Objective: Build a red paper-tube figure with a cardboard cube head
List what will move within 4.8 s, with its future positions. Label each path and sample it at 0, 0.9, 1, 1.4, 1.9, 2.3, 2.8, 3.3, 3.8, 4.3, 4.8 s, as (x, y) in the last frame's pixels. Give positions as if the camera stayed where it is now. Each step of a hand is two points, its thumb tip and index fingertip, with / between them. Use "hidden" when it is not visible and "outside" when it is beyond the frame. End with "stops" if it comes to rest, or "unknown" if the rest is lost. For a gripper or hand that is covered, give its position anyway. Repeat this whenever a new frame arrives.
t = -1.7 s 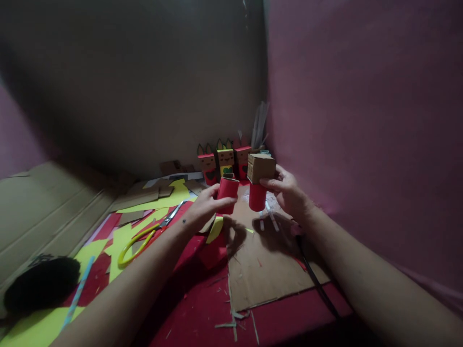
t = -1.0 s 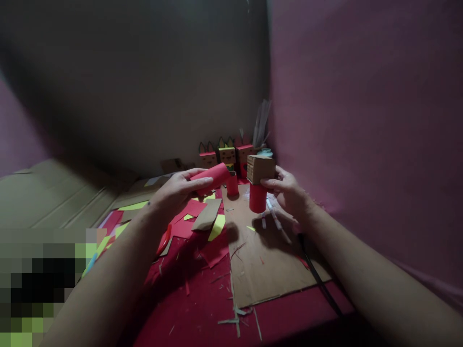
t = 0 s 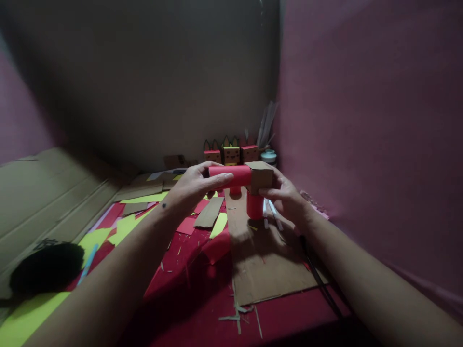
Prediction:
red paper tube: (230, 176) (232, 174) (232, 174) (231, 175) (229, 177) (234, 177) (236, 166) (238, 175) (230, 178) (252, 186) (253, 196)
cardboard cube head on red tube: (258, 186) (260, 183) (259, 183) (259, 183) (261, 180) (269, 172) (270, 174) (269, 177) (267, 174) (280, 164) (289, 156)
left hand: (236, 175)/(228, 177) (239, 186)/(230, 168) (239, 186)/(230, 167) (239, 187)/(230, 169) (235, 169)/(234, 169) (242, 181)/(240, 173) (240, 184)/(243, 174) (242, 193)/(243, 175) (234, 195)/(233, 180) (258, 201)/(255, 188) (232, 193)/(233, 180)
right hand: (259, 192)/(258, 165) (260, 192)/(260, 158) (260, 192)/(260, 158) (259, 192)/(259, 158) (260, 193)/(261, 157) (261, 191)/(267, 155) (260, 193)/(268, 156) (260, 194)/(268, 160) (265, 185)/(275, 158) (277, 172)/(289, 151) (283, 166)/(301, 143)

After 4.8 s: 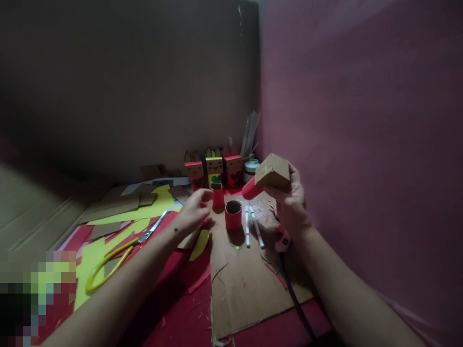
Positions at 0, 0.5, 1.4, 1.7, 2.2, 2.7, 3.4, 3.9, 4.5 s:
red paper tube: (218, 197) (211, 188) (220, 203) (221, 202) (223, 202) (227, 202) (226, 199) (229, 200) (223, 190)
cardboard cube head on red tube: (269, 175) (266, 187) (258, 199) (255, 203) (255, 207) (265, 195) stops
left hand: (214, 210)/(216, 196) (220, 196)/(216, 186) (227, 218)/(223, 206) (232, 212)/(224, 206) (236, 205)/(229, 202) (237, 215)/(229, 187) (238, 210)/(228, 189) (227, 215)/(229, 181) (230, 190)/(227, 178)
right hand: (264, 187)/(281, 162) (277, 191)/(269, 169) (260, 212)/(262, 172) (258, 217)/(259, 170) (258, 216)/(256, 172) (263, 222)/(273, 167) (262, 220)/(271, 167) (263, 216)/(272, 166) (262, 211)/(271, 164)

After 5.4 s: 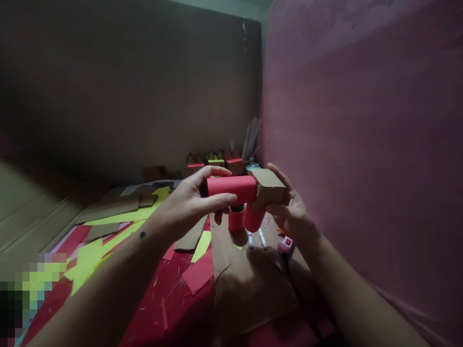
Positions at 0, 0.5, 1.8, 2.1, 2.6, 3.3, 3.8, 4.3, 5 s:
red paper tube: (231, 189) (232, 190) (249, 200) (256, 202) (266, 210) (250, 200) (233, 192) stops
cardboard cube head on red tube: (265, 194) (265, 194) (278, 189) (285, 188) (294, 191) (278, 186) (262, 199) stops
left hand: (242, 197)/(233, 177) (242, 190)/(234, 179) (259, 203)/(247, 186) (263, 209)/(253, 190) (265, 219)/(267, 192) (260, 204)/(247, 186) (241, 203)/(232, 168) (241, 206)/(238, 187) (240, 196)/(233, 176)
right hand: (264, 208)/(270, 167) (264, 209)/(270, 167) (290, 183)/(278, 168) (301, 184)/(283, 164) (322, 184)/(291, 163) (292, 188)/(276, 163) (262, 199)/(264, 171) (259, 205)/(265, 170) (257, 201)/(271, 167)

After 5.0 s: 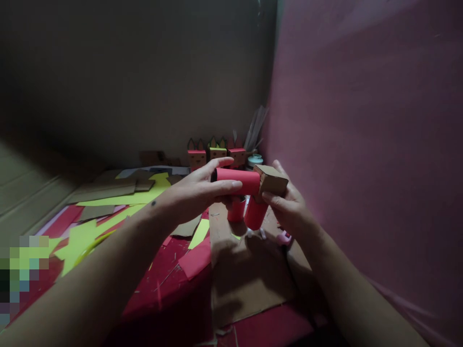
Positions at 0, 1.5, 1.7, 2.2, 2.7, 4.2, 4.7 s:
red paper tube: (237, 182) (238, 182) (238, 182) (186, 167) (164, 195) (179, 206) (180, 207)
cardboard cube head on red tube: (266, 190) (268, 191) (267, 192) (255, 209) (230, 218) (226, 182) (229, 183)
left hand: (244, 183)/(236, 163) (230, 152)/(242, 164) (230, 153)/(238, 162) (183, 160)/(193, 163) (154, 190)/(166, 189) (165, 199)/(180, 205) (167, 197)/(181, 204)
right hand: (261, 190)/(276, 157) (262, 189)/(272, 157) (262, 190)/(269, 157) (248, 222)/(260, 173) (223, 227)/(236, 193) (226, 183)/(227, 165) (227, 178)/(230, 161)

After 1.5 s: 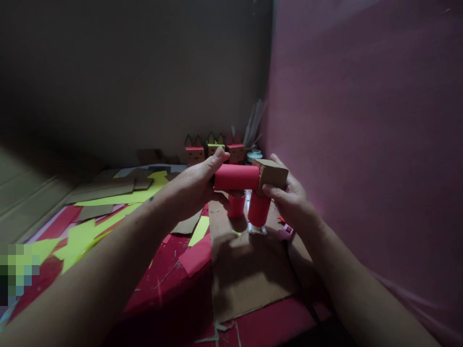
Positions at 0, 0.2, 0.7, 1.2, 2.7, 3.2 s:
red paper tube: (237, 177) (237, 177) (182, 162) (162, 192) (177, 203) (178, 204)
cardboard cube head on red tube: (268, 186) (267, 187) (254, 204) (229, 214) (225, 179) (228, 180)
left hand: (227, 145)/(241, 159) (227, 147)/(237, 157) (179, 155)/(189, 158) (150, 187)/(163, 186) (163, 196)/(178, 202) (165, 195)/(179, 201)
right hand: (262, 184)/(271, 151) (261, 185)/(268, 152) (248, 217)/(258, 167) (222, 223)/(235, 188) (225, 180)/(226, 161) (226, 174)/(228, 156)

